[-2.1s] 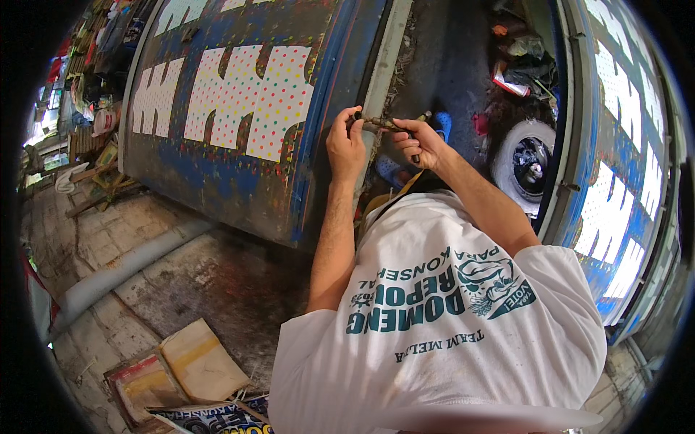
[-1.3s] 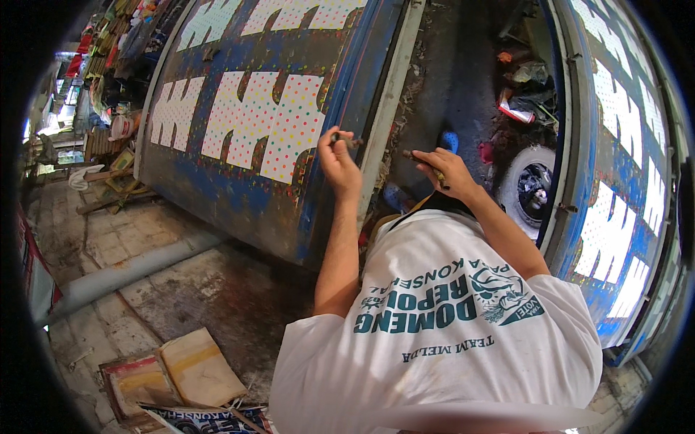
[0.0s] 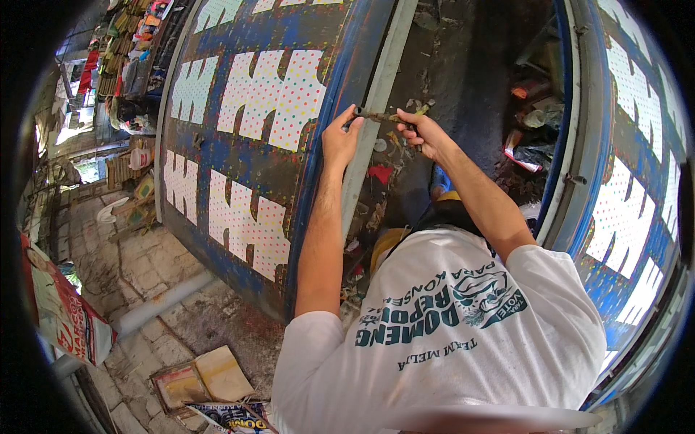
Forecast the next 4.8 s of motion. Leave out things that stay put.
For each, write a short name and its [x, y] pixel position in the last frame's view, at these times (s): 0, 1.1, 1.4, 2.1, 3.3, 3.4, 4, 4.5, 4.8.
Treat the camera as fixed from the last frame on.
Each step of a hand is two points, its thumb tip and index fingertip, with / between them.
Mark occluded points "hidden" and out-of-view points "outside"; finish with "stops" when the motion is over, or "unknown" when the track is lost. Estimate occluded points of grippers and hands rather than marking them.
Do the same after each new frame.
Y-shaped socket wrench: [402, 122] [395, 124] [431, 104] [425, 73] [405, 120] [405, 120] [406, 120] [476, 42] [480, 29]
bunch of metal rail stoppers: [347, 123] [348, 117] [350, 119] [356, 121] hidden hidden [356, 120] [280, 76] [364, 17]
left hand: [361, 119]/[350, 106] [357, 111]/[355, 104] [355, 116]/[357, 111] [368, 112]/[366, 111] [368, 108]/[362, 101] [368, 108]/[362, 102] [361, 111]/[353, 106] [259, 68]/[267, 60] [349, 2]/[350, 0]
right hand: [401, 110]/[402, 118] [405, 133]/[383, 119] [428, 114]/[417, 93] [414, 77]/[414, 86] [397, 122]/[392, 125] [397, 125]/[392, 123] [396, 128]/[388, 115] [469, 38]/[467, 44] [475, 20]/[476, 26]

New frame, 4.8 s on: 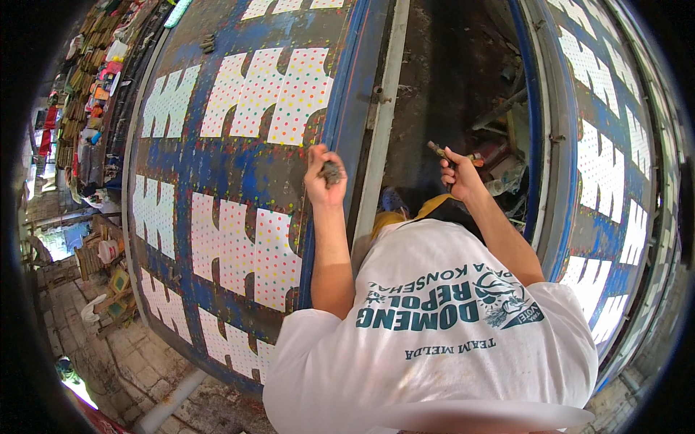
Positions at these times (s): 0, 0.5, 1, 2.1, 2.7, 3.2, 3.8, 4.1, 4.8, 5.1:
Y-shaped socket wrench: [451, 158] [411, 110] [410, 112] [436, 93] [462, 43] [437, 9] [426, 7] [424, 6] [425, 3] outside
bunch of metal rail stoppers: [330, 173] [349, 132] [367, 97] [340, 79] [395, 33] [393, 3] outside stops
left hand: [311, 152]/[311, 147] [372, 105]/[365, 87] [374, 103]/[373, 95] [308, 73]/[316, 64] [362, 31]/[373, 35] outside outside stops
right hand: [446, 147]/[446, 154] [410, 102]/[411, 110] [404, 102]/[407, 109] [430, 95]/[427, 82] [458, 36]/[455, 41] [431, 5]/[432, 9] [422, 1]/[423, 5] [421, 1]/[422, 5] outside/[415, 4] outside

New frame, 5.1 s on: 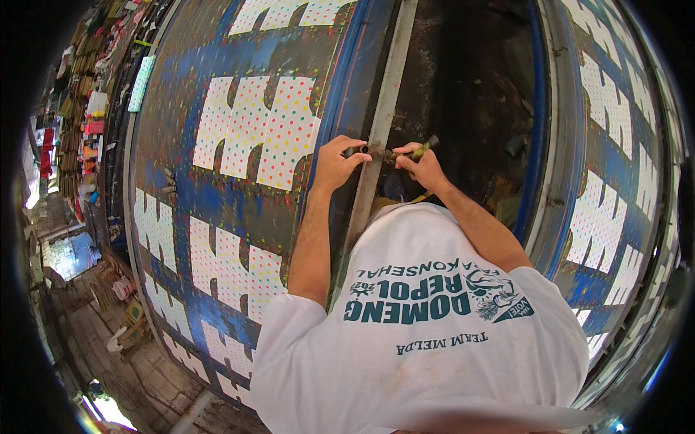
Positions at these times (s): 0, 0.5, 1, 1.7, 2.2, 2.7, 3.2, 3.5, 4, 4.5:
Y-shaped socket wrench: [410, 155] [406, 159] [429, 143] [462, 40] [463, 24] [452, 31] [448, 28] [446, 18] [434, 18] [435, 13]
bunch of metal rail stoppers: [352, 151] [355, 148] [319, 149] [331, 61] [225, 66] [201, 74] [208, 54] stops
left hand: [369, 157]/[363, 144] [371, 151]/[364, 137] [294, 134]/[302, 119] [295, 59]/[315, 48] [228, 49]/[222, 61] [218, 56]/[201, 67] [266, 29]/[268, 33] [396, 4]/outside [401, 4]/outside [400, 5]/outside
right hand: [397, 158]/[393, 148] [418, 168]/[404, 164] [423, 145]/[419, 137] [448, 37]/[445, 32] [452, 22]/[451, 21] [443, 30]/[443, 31] [441, 26]/[441, 28] [438, 16]/[438, 18] [427, 14]/[428, 18] [422, 11]/[424, 14]

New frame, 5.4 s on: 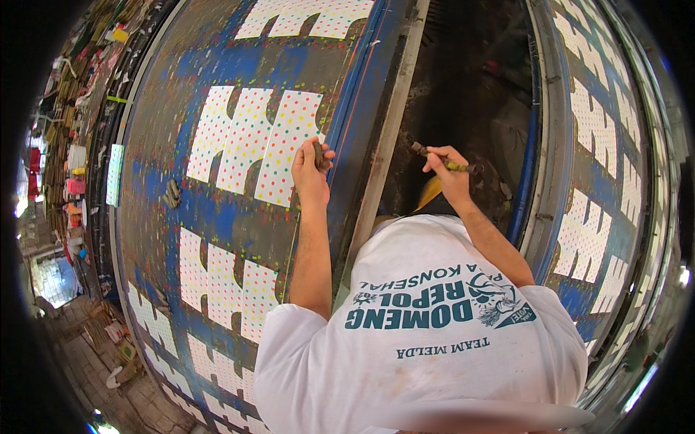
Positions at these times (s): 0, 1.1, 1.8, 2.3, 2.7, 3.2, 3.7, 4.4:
Y-shaped socket wrench: [441, 161] [445, 48] [438, 42] [442, 46] [452, 45] [457, 3] outside outside
bunch of metal rail stoppers: [320, 157] hidden [399, 23] [406, 24] [402, 10] outside outside outside
left hand: [304, 142]/[314, 136] [409, 31]/[401, 33] [408, 26]/[405, 19] [414, 26]/[412, 19] [407, 12]/[401, 10] outside outside outside
right hand: [431, 156]/[429, 152] [437, 40]/[440, 47] [430, 36]/[433, 41] [442, 49]/[427, 38] [450, 48]/[439, 35] [448, 3]/outside outside outside

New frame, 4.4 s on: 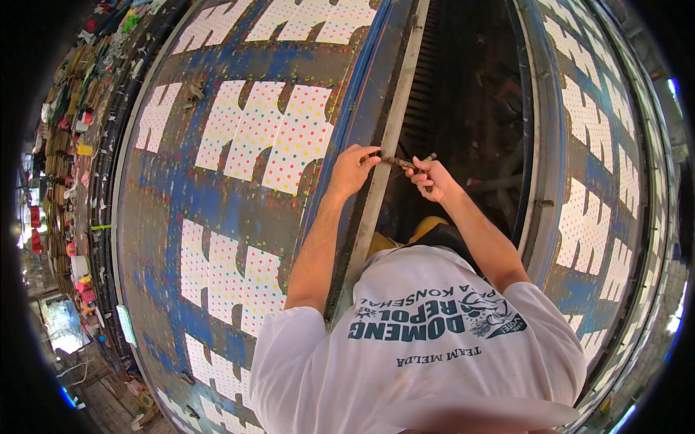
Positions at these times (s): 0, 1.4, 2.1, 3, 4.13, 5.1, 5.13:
Y-shaped socket wrench: [417, 167] [447, 165] [461, 107] [454, 69] [442, 47] stops
bunch of metal rail stoppers: [367, 158] [344, 143] [268, 86] [238, 56] [243, 54] stops
metal rail stopper with bolt: hidden hidden hidden [419, 33] [410, 36] stops
left hand: [377, 159]/[376, 149] [320, 132]/[332, 121] [248, 78]/[253, 79] [266, 44]/[243, 48] [414, 31]/[413, 25] [410, 32]/[409, 30] [410, 32]/[409, 30]
right hand: [415, 157]/[410, 167] [452, 175]/[441, 163] [455, 111]/[451, 106] [447, 71]/[444, 72] [440, 46]/[435, 47] [444, 54]/[435, 48] [445, 54]/[436, 48]

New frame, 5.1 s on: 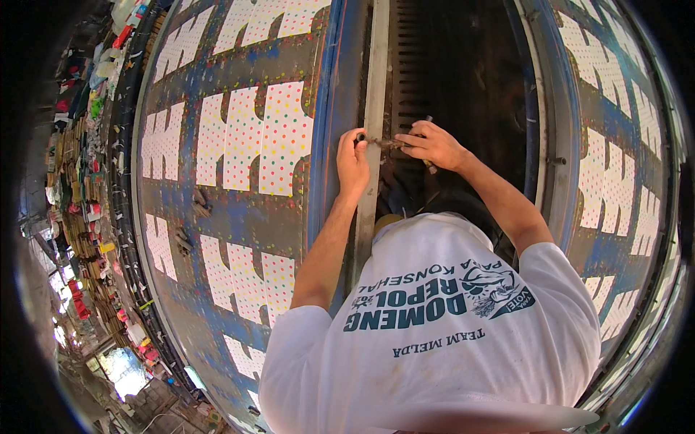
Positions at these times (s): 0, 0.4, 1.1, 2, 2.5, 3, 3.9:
Y-shaped socket wrench: [413, 145] [422, 139] [413, 132] [427, 131] [429, 124] [432, 104] [442, 31]
metal rail stopper with bolt: [362, 139] [363, 137] [365, 136] [369, 136] [371, 154] [347, 131] [353, 51]
left hand: [363, 140]/[363, 131] [363, 137]/[362, 129] [365, 137]/[365, 129] [366, 139]/[366, 129] [357, 144]/[359, 130] [327, 121]/[341, 114] [342, 28]/[353, 34]
right hand: [418, 152]/[405, 147] [415, 144]/[409, 135] [407, 127]/[402, 134] [422, 129]/[417, 129] [426, 122]/[420, 122] [432, 101]/[424, 99] [441, 26]/[432, 26]

